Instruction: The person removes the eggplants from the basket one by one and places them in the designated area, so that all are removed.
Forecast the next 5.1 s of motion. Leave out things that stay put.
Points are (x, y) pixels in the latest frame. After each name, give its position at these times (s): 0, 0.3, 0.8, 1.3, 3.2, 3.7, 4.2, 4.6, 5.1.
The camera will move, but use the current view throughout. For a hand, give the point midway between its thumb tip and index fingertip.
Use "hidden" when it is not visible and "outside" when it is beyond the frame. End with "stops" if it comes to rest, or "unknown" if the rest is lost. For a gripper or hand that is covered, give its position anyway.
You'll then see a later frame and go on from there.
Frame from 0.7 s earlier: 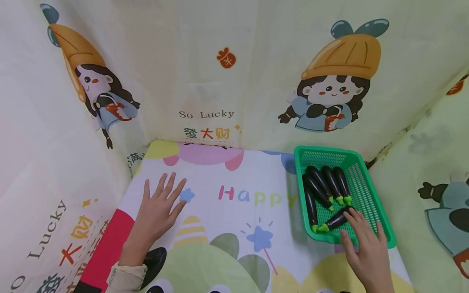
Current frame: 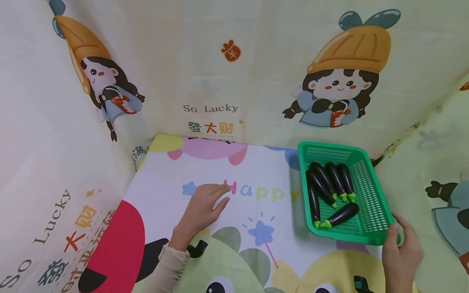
dark purple eggplant: (342, 216) (342, 216) (342, 216) (342, 216) hidden (342, 210) (342, 205) (348, 202) (329, 189)
left hand: (228, 196) (259, 197) (291, 198) (324, 204) unknown
right hand: (399, 220) (408, 225) (398, 229) (395, 232) (389, 229) stops

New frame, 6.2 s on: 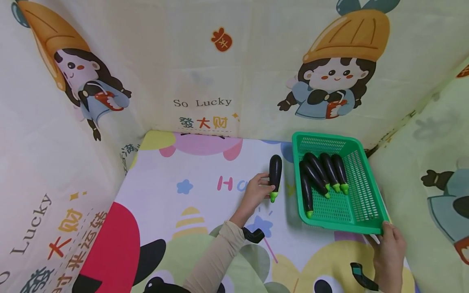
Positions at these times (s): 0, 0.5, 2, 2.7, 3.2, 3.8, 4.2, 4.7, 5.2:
dark purple eggplant: (275, 176) (264, 176) stops
left hand: (274, 182) (262, 181) (287, 181) (319, 204) (318, 206) (317, 206) (313, 207) (311, 207) (309, 204)

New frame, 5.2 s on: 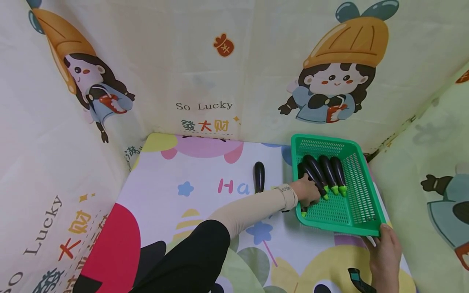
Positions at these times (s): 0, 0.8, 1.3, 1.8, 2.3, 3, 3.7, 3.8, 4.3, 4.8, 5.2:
dark purple eggplant: (303, 204) (319, 200) (308, 181) (297, 162) (265, 165) (249, 174) (248, 179) (248, 180) (246, 182) (249, 180) (249, 180)
left hand: (309, 207) (329, 205) (330, 188) (307, 163) (273, 151) (249, 157) (248, 163) (247, 163) (246, 165) (243, 162) (249, 155)

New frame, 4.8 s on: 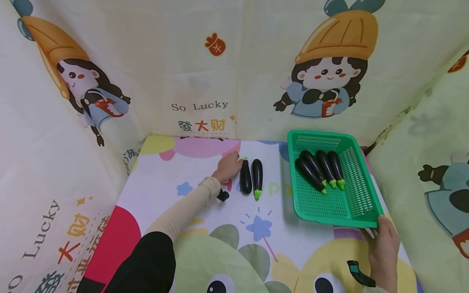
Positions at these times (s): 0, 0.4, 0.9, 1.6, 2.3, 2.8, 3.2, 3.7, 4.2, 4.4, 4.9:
dark purple eggplant: (310, 176) (310, 176) (310, 176) (310, 176) (310, 176) (310, 182) (308, 182) (302, 184) (305, 186) (309, 186) (316, 184)
left hand: (240, 160) (246, 153) (271, 156) (310, 166) (318, 179) (317, 180) (316, 180) (313, 185) (314, 188) (320, 189) (330, 187)

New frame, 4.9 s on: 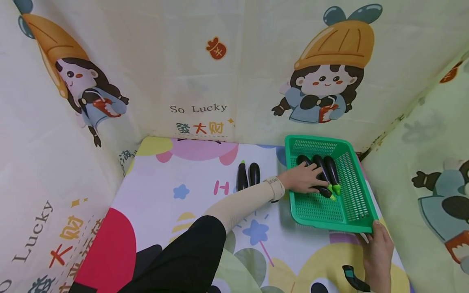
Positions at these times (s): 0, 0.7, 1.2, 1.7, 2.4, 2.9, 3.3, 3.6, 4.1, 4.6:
dark purple eggplant: (317, 187) (320, 183) (301, 168) (265, 166) (236, 173) (231, 177) (230, 178) (232, 180) (234, 182) (240, 176)
left hand: (327, 191) (327, 185) (305, 171) (268, 155) (232, 161) (227, 166) stops

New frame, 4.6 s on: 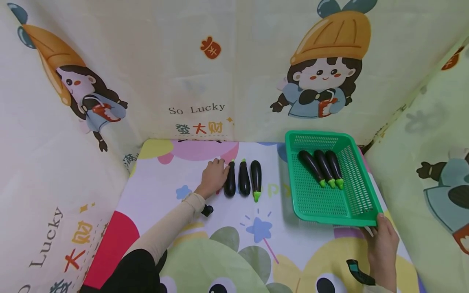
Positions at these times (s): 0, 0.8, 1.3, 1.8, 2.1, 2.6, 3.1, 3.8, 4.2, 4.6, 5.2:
dark purple eggplant: (311, 167) (311, 167) (311, 167) (311, 167) (311, 167) (311, 167) (311, 167) (316, 164) (314, 164) (312, 164) (320, 162)
left hand: (226, 166) (257, 162) (290, 162) (312, 173) (315, 174) (318, 171) (319, 168) (317, 170) (315, 171) (314, 171) (322, 170)

